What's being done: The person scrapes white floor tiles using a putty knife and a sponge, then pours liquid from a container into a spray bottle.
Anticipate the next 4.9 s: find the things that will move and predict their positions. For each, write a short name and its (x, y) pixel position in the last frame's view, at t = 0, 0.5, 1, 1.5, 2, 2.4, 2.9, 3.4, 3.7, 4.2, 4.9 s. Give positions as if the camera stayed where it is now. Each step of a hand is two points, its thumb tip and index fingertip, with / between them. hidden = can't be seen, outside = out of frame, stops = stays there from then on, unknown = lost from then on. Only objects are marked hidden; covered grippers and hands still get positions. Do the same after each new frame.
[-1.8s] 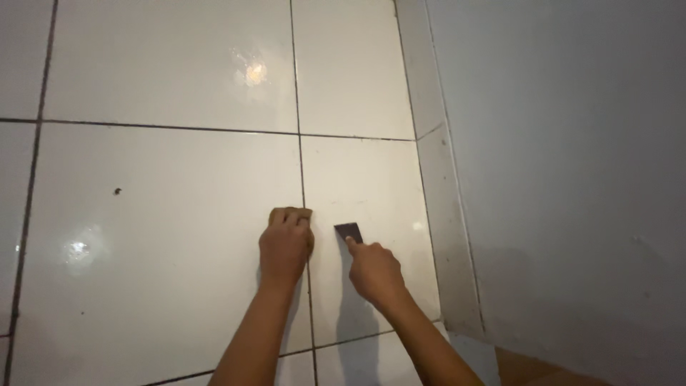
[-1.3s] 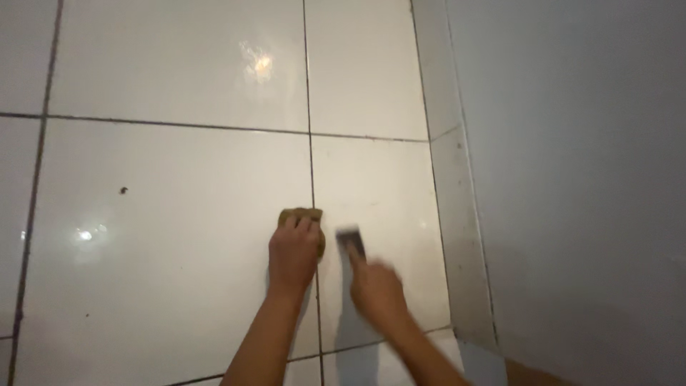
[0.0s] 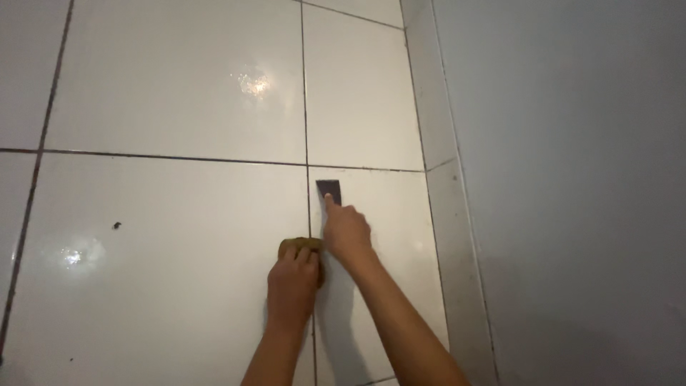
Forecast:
olive-green sponge: (303, 255) (301, 264) (289, 254) (228, 340) (255, 256) (238, 266) (226, 262) (256, 265) (266, 273) (275, 275) (282, 275)
putty knife with yellow handle: (332, 204) (362, 197) (355, 249) (336, 176) (356, 296) (345, 215) (338, 210) (330, 273) (321, 257) (341, 295) (337, 264)
left hand: (307, 272)/(312, 266) (302, 277)/(309, 271) (290, 256)/(291, 253) (231, 367)/(215, 366) (269, 272)/(270, 270) (243, 280)/(248, 276) (240, 262)/(244, 256) (260, 278)/(264, 269) (266, 283)/(272, 273) (276, 282)/(280, 279) (283, 284)/(288, 274)
right hand: (338, 234)/(333, 204) (374, 214)/(359, 194) (362, 264)/(355, 248) (340, 190)/(330, 178) (366, 305)/(355, 280) (341, 222)/(345, 210) (342, 216)/(336, 205) (338, 290)/(327, 273) (328, 275)/(318, 254) (343, 308)/(339, 281) (337, 270)/(334, 265)

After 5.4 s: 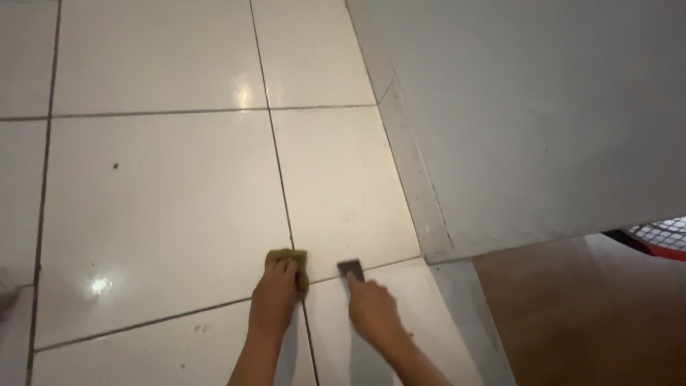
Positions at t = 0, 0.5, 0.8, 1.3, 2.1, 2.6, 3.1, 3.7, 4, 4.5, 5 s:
olive-green sponge: (287, 270) (290, 263) (290, 271) (373, 267) (378, 248) (288, 218) (287, 231) (293, 220) (303, 233) (305, 231) (308, 242)
putty knife with yellow handle: (356, 283) (362, 254) (359, 247) (406, 275) (419, 293) (371, 247) (359, 213) (391, 289) (386, 282) (373, 280) (402, 266)
left hand: (289, 281)/(293, 268) (293, 281)/(297, 261) (294, 281)/(298, 271) (371, 285)/(379, 270) (381, 261)/(384, 250) (291, 221)/(294, 223) (290, 237)/(295, 236) (299, 229)/(302, 231) (311, 242)/(312, 242) (312, 248)/(314, 249) (313, 257)/(316, 258)
right hand: (359, 289)/(352, 268) (374, 270)/(362, 252) (366, 259)/(355, 241) (404, 286)/(400, 268) (424, 305)/(415, 290) (380, 262)/(368, 246) (372, 226)/(354, 211) (402, 304)/(384, 290) (393, 287)/(376, 271) (382, 308)/(373, 286) (408, 284)/(399, 266)

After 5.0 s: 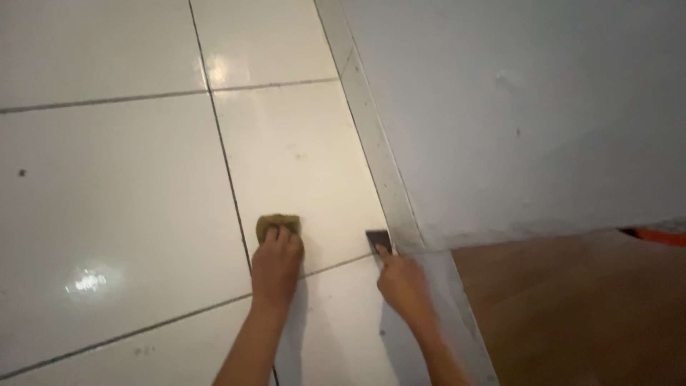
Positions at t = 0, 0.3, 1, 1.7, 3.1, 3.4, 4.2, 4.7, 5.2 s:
olive-green sponge: (280, 234) (279, 231) (280, 235) (281, 235) (282, 243) (283, 240) (284, 242) (288, 243) (293, 249)
putty knife with yellow handle: (384, 252) (386, 248) (383, 262) (386, 253) (382, 257) (384, 254) (379, 280) (374, 243) (367, 239)
left hand: (286, 249)/(289, 250) (288, 249)/(291, 249) (286, 250)/(290, 249) (285, 251)/(290, 249) (284, 257)/(290, 247) (287, 256)/(291, 255) (290, 256)/(294, 248) (292, 261)/(296, 252) (297, 264)/(302, 256)
right hand: (390, 271)/(381, 251) (397, 269)/(384, 247) (390, 274)/(378, 252) (394, 274)/(383, 242) (390, 276)/(380, 252) (391, 273)/(381, 248) (387, 300)/(377, 266) (384, 260)/(371, 235) (377, 254)/(362, 229)

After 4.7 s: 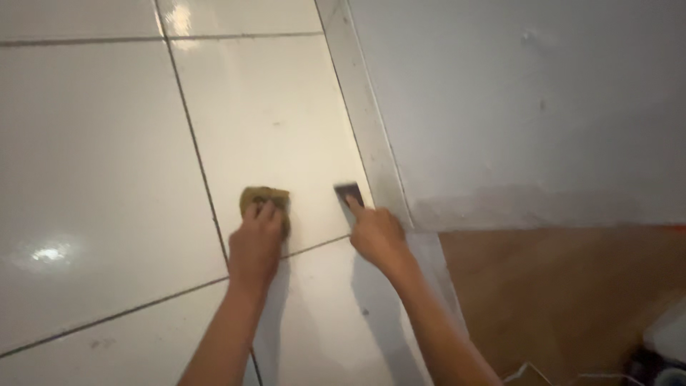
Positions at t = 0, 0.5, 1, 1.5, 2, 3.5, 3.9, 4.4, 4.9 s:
olive-green sponge: (265, 208) (273, 214) (271, 220) (352, 242) (318, 120) (349, 203) (267, 85) (280, 76) (246, 122)
putty knife with yellow handle: (355, 207) (348, 203) (333, 164) (362, 143) (379, 255) (371, 296) (379, 274) (372, 271) (368, 260)
left hand: (269, 226)/(274, 217) (275, 229)/(280, 222) (275, 238)/(279, 230) (358, 262)/(355, 256) (323, 136)/(327, 127) (354, 205)/(349, 202) (270, 100)/(275, 95) (287, 78)/(286, 80) (241, 134)/(248, 128)
right hand: (365, 224)/(353, 199) (359, 218)/(343, 193) (338, 175)/(328, 159) (366, 163)/(359, 136) (390, 275)/(387, 249) (370, 291)/(375, 267) (367, 284)/(371, 259) (361, 275)/(366, 249) (360, 277)/(363, 252)

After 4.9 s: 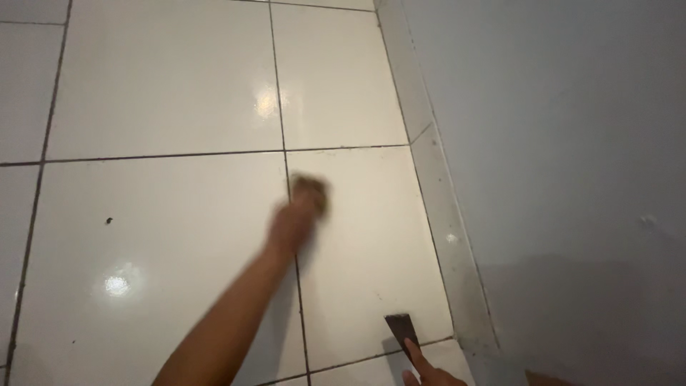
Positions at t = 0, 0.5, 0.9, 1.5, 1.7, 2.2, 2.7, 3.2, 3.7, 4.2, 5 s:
olive-green sponge: (310, 194) (319, 272) (308, 241) (352, 241) (363, 295) (288, 262) (203, 292) (85, 318) (130, 309) stops
putty knife with yellow handle: (411, 344) (405, 336) (397, 318) (411, 288) (415, 313) (387, 326) (304, 310) (228, 358) (189, 374) outside outside
left hand: (306, 208)/(313, 202) (315, 285)/(317, 275) (304, 252)/(309, 245) (355, 251)/(354, 249) (362, 314)/(367, 306) (287, 284)/(293, 276) (213, 308)/(217, 301) (108, 325)/(121, 318) outside (42, 296)/outside (221, 331)/(167, 259)
right hand: (401, 363)/(406, 335) (405, 361)/(407, 330) (403, 330)/(393, 311) (415, 293)/(412, 285) (417, 311)/(422, 322) (392, 348)/(384, 312) (323, 319)/(312, 285) (267, 357)/(266, 313) outside/(227, 360) outside outside

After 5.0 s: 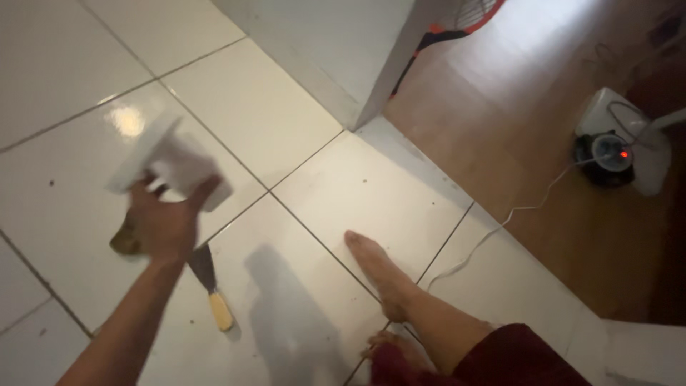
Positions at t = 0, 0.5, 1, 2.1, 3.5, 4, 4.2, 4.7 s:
white bottle with dark label: (189, 182) (310, 186) (380, 201) (271, 162) (276, 209) (283, 210) stops
white trigger spray head: (148, 153) (313, 130) (454, 133) (534, 135) (428, 65) (425, 94) (408, 132) (437, 146)
left hand: (212, 178)/(144, 165) (332, 187)/(300, 164) (403, 215)/(372, 179) (349, 192)/(290, 168) (319, 226)/(271, 214) (320, 223)/(272, 216) (327, 222)/(282, 211) (326, 225)/(281, 212)
right hand: (391, 270)/(397, 275) (505, 303)/(508, 305) (413, 196)/(409, 154) (375, 141)/(378, 104) (391, 80)/(388, 61) (394, 99)/(396, 94) (381, 136)/(386, 126) (397, 149)/(400, 134)

